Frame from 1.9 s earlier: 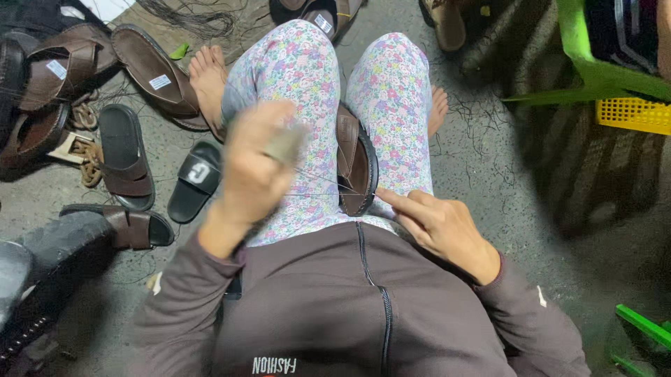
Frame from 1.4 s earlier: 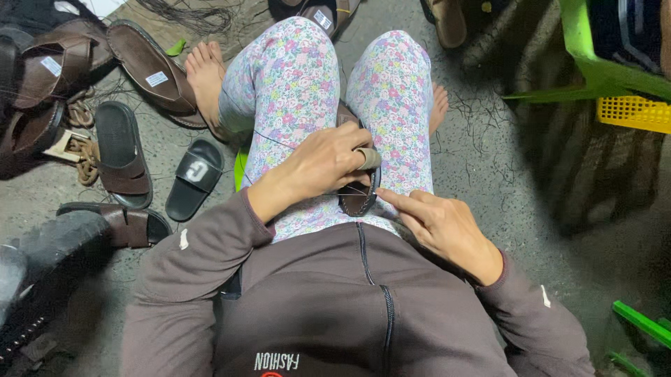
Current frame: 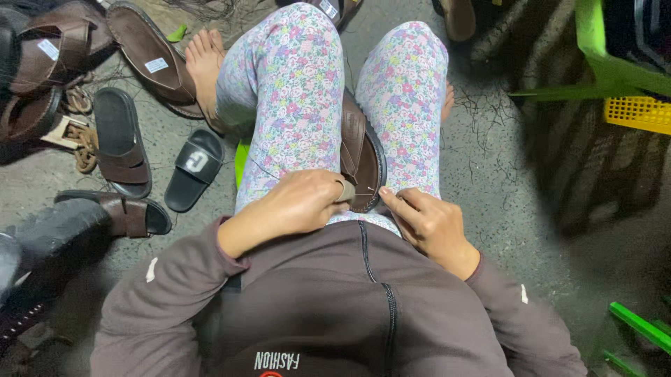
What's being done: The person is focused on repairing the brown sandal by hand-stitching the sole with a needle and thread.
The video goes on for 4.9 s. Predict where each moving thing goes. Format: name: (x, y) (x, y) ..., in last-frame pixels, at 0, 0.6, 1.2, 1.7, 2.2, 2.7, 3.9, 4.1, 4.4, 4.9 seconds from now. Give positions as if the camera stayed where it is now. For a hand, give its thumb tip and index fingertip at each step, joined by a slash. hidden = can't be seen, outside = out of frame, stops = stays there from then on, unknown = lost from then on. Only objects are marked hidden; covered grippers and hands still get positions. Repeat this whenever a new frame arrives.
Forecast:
wooden-handled stitching awl: (398, 199) (396, 196) (440, 221) (401, 225) (438, 219) (503, 196) (422, 190) (418, 191) (412, 192) (404, 194)
black stitching thread: (268, 173) (280, 172) (292, 165) (284, 167) (295, 169) (303, 167) (325, 164) (302, 164) (273, 148) (283, 154)
left hand: (349, 209)/(333, 215) (361, 201)/(366, 180) (352, 191)/(357, 189) (375, 207)/(357, 207) (349, 199)/(337, 206) (337, 197)/(349, 193) (318, 154)/(327, 167) (234, 107)/(180, 64) (360, 215)/(368, 160) (382, 216)/(383, 168)
right hand: (397, 212)/(381, 201) (397, 209)/(379, 196) (417, 236)/(416, 212) (377, 233)/(377, 224) (441, 209)/(431, 203) (474, 210)/(475, 180) (423, 202)/(413, 170) (405, 216)/(388, 191) (402, 212)/(382, 190) (414, 211)/(393, 193)

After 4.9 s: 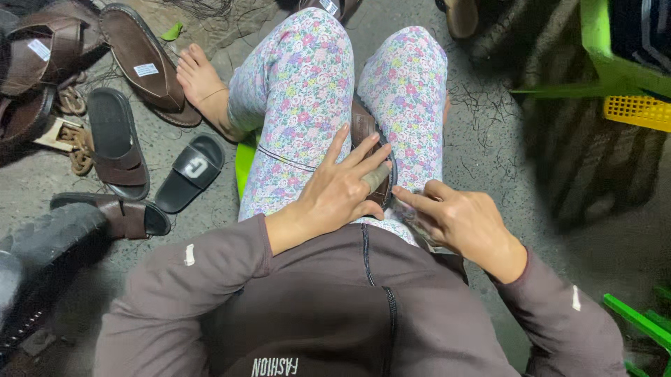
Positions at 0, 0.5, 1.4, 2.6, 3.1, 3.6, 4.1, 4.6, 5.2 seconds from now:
brown leather sandal with black sole: (370, 153) (369, 151) (376, 156) (381, 169) (379, 165) (379, 168) (379, 167) (377, 162) (377, 170)
wooden-handled stitching awl: (410, 200) (402, 201) (409, 207) (421, 244) (402, 227) hidden hidden hidden (425, 202)
black stitching thread: (287, 160) (285, 163) (287, 184) (298, 179) (297, 174) (302, 178) (303, 177) (306, 177) (399, 158)
left hand: (388, 222)/(388, 174) (376, 218)/(376, 184) (374, 201)/(373, 189) (397, 217)/(375, 222) (372, 211)/(369, 217) (365, 212)/(353, 236) (365, 214)/(348, 237) (344, 211)/(371, 197) (421, 86)/(421, 89)
right hand: (419, 216)/(398, 198) (401, 215)/(391, 205) (410, 224)/(395, 211) (395, 246)/(394, 243) (399, 236)/(395, 229) (505, 236)/(497, 226) (411, 233)/(404, 230) (501, 217)/(533, 180) (397, 220)/(397, 215)

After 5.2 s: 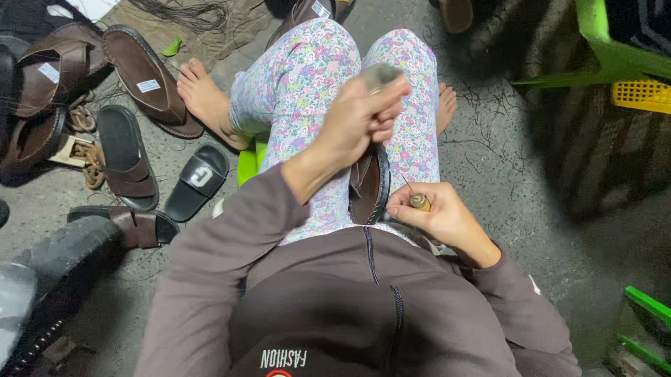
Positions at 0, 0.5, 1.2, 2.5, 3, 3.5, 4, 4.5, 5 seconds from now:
brown leather sandal with black sole: (369, 170) (366, 149) (368, 157) (377, 127) (362, 134) stops
wooden-handled stitching awl: (417, 200) (440, 201) (401, 206) (414, 227) (406, 206) (404, 206) (402, 206) (446, 229) (423, 227)
black stitching thread: (388, 157) (400, 204) (280, 164) (271, 181) (279, 190) (276, 197) (283, 186) (298, 184) (294, 187)
left hand: (402, 85)/(404, 88) (394, 194)/(394, 203) (370, 228)/(374, 175) (365, 205)/(372, 196) (363, 211)/(359, 213) (363, 241)/(365, 236) (360, 208)/(361, 195) (371, 191)/(381, 169) (366, 227)/(360, 218)
right hand: (390, 219)/(390, 214) (408, 219)/(406, 208) (412, 222)/(391, 202) (415, 245)/(398, 229) (406, 218)/(392, 208) (404, 214)/(389, 209) (403, 216)/(386, 209) (450, 251)/(432, 222) (391, 228)/(391, 227)

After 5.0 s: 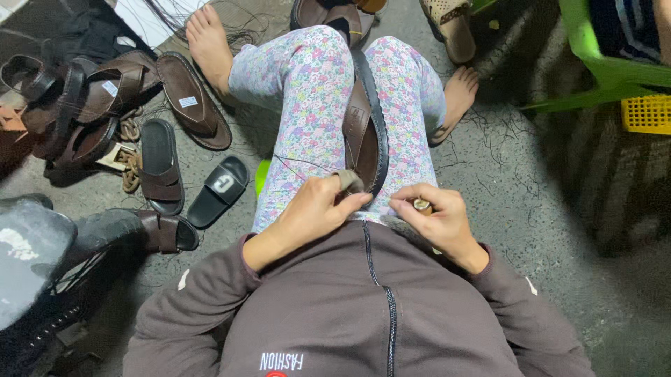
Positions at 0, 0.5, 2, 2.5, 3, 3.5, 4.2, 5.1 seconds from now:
brown leather sandal with black sole: (365, 128) (371, 129) (370, 131) (368, 129) (372, 147) (372, 124) (377, 126) (380, 127)
wooden-handled stitching awl: (421, 205) (404, 208) hidden (414, 184) (418, 182) (440, 183) (408, 188) (408, 184)
black stitching thread: (304, 164) (307, 162) (300, 178) (283, 181) (401, 136) (400, 182) (294, 147) (301, 151)
left hand: (368, 203)/(363, 198) (373, 198)/(364, 203) (351, 190)/(365, 177) (367, 189)/(366, 191) (419, 58)/(421, 64) (376, 184)/(385, 191) (379, 212)/(384, 154) (387, 205)/(388, 160)
right hand: (392, 207)/(392, 205) (400, 215)/(395, 208) outside/(665, 160) (398, 196)/(395, 188) (392, 196)/(394, 191) (419, 194)/(415, 175) (417, 203)/(397, 188) (406, 197)/(396, 188)

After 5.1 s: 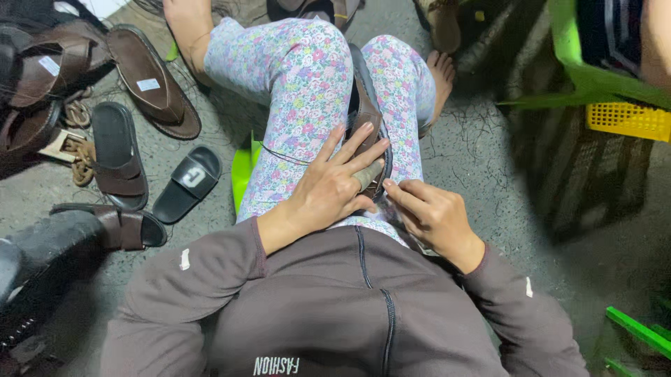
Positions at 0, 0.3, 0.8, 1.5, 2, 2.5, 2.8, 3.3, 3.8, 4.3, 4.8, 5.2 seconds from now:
brown leather sandal with black sole: (369, 128) (363, 135) (361, 134) (362, 132) (361, 136) (362, 135) (364, 138) (362, 135) (364, 159) (365, 129) (361, 140) (366, 136)
wooden-handled stitching awl: (398, 194) (397, 204) (399, 202) (432, 226) (409, 233) (389, 223) (397, 214) (409, 200) (416, 201) (449, 207) (421, 205) (400, 204)
black stitching thread: (287, 157) (277, 172) (277, 189) (295, 189) (291, 181) (288, 178) (394, 188) (276, 186) (410, 153) (406, 211) (300, 180) (277, 173)
left hand: (379, 217)/(380, 169) (347, 219)/(339, 217) (361, 201)/(362, 200) (370, 195)/(385, 179) (377, 221)/(364, 221) (363, 208)/(355, 215) (346, 210)/(347, 208) (353, 218)/(348, 218) (430, 84)/(422, 112) (394, 212)/(385, 222) (155, 126)/(119, 124) (375, 233)/(379, 176)
right hand: (397, 207)/(386, 197) (396, 218)/(383, 209) (399, 212)/(385, 205) (435, 244)/(416, 218) (380, 237)/(382, 233) (394, 229)/(384, 219) (561, 215)/(559, 214) (393, 213)/(395, 195) (388, 216)/(385, 209) (420, 224)/(414, 208) (419, 222)/(406, 197) (409, 222)/(388, 200)

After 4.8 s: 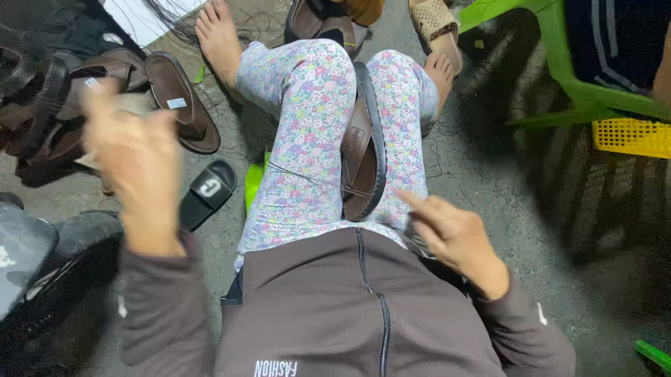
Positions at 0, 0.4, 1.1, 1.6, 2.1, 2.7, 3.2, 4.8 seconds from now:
wooden-handled stitching awl: (419, 204) (399, 203) (405, 201) (399, 203) (397, 212) (405, 216) (430, 230) hidden
black stitching thread: (306, 179) (284, 169) (291, 171) (287, 171) (282, 193) (288, 187) (303, 179) (291, 185)
left hand: (180, 125)/(149, 121) (375, 228)/(379, 174) (387, 221)/(386, 175) (372, 218)/(372, 189) (368, 230)/(372, 225) (373, 209)/(373, 195) (345, 223)/(366, 218) (340, 219)/(349, 210)
right hand: (418, 221)/(405, 195) (408, 220)/(388, 199) (417, 218)/(392, 198) (400, 217)/(385, 208) (398, 223)/(385, 216) (418, 230)/(394, 211) (447, 251)/(419, 227) (562, 208)/(552, 183)

